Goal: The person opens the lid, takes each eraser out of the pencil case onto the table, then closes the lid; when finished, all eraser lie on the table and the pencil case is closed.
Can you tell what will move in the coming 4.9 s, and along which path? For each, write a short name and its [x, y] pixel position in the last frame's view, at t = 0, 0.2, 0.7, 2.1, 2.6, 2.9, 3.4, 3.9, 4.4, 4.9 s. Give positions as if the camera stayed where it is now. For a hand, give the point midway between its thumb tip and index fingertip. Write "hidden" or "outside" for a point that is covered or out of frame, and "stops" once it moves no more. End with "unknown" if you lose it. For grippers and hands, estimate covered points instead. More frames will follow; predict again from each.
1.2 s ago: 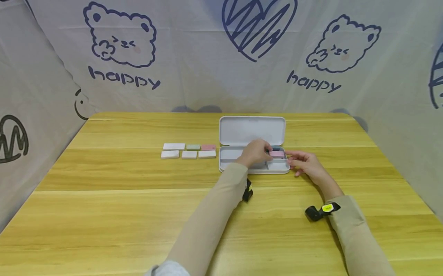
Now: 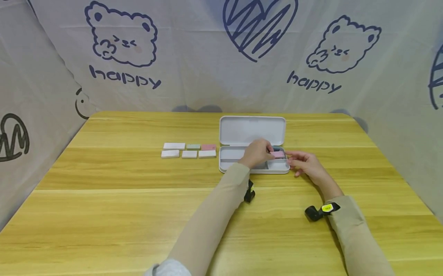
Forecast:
bright pink eraser: [278, 154] [277, 153] [275, 152] [252, 150] [240, 151] [233, 151] [219, 153] [211, 158] [210, 163] [210, 163]
left hand: [269, 155] [268, 155] [268, 151] [244, 148] [233, 148] [226, 147] [212, 150] [204, 155] [204, 159] [204, 160]

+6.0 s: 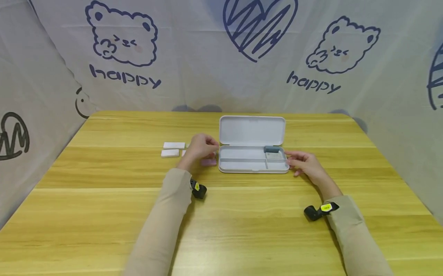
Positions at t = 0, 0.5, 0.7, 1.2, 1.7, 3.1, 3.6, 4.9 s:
dark blue eraser: [271, 149] [271, 149] [271, 149] [271, 149] [271, 149] [273, 149] [270, 147] [253, 145]
left hand: [217, 148] [233, 146] [240, 145] [253, 144] [263, 145] [264, 147] [265, 143] [247, 139]

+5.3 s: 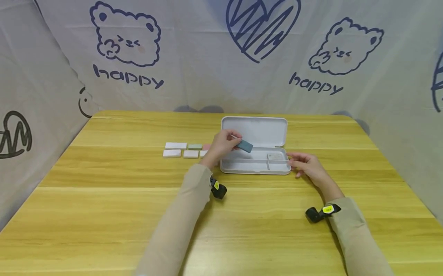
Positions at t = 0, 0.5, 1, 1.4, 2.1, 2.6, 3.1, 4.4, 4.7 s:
dark blue eraser: [245, 146] [227, 146] [213, 149] [202, 152] [193, 159] [192, 161] stops
left hand: [239, 139] [221, 141] [207, 143] [197, 147] [188, 154] [187, 158] [185, 157] [204, 141] [219, 141]

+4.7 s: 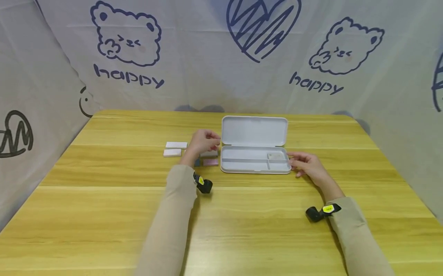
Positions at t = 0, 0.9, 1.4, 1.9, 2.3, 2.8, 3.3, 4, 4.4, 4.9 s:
left hand: [219, 140] [259, 148] [267, 152] [267, 155] [267, 155] [268, 153] [270, 154] [269, 155] [266, 149] [261, 147]

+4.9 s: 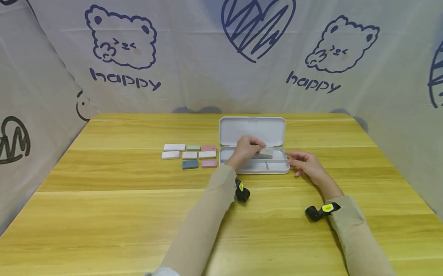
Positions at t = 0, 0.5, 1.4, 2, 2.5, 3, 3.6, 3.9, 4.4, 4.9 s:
pale gray eraser: [266, 151] [256, 149] [239, 148] [218, 147] [198, 147] [182, 150] [170, 155] [170, 163] stops
left hand: [260, 147] [250, 145] [234, 148] [213, 148] [194, 148] [180, 150] [167, 155] [168, 161] [167, 162] [164, 158]

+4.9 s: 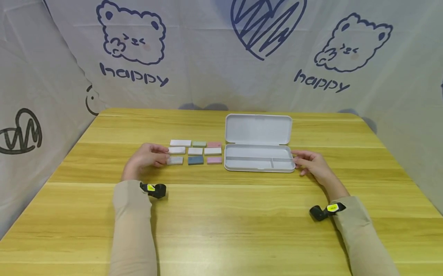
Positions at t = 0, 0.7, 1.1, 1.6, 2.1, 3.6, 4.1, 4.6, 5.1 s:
left hand: [170, 153] [175, 145] [190, 144] [212, 140] [231, 137] [256, 120] stops

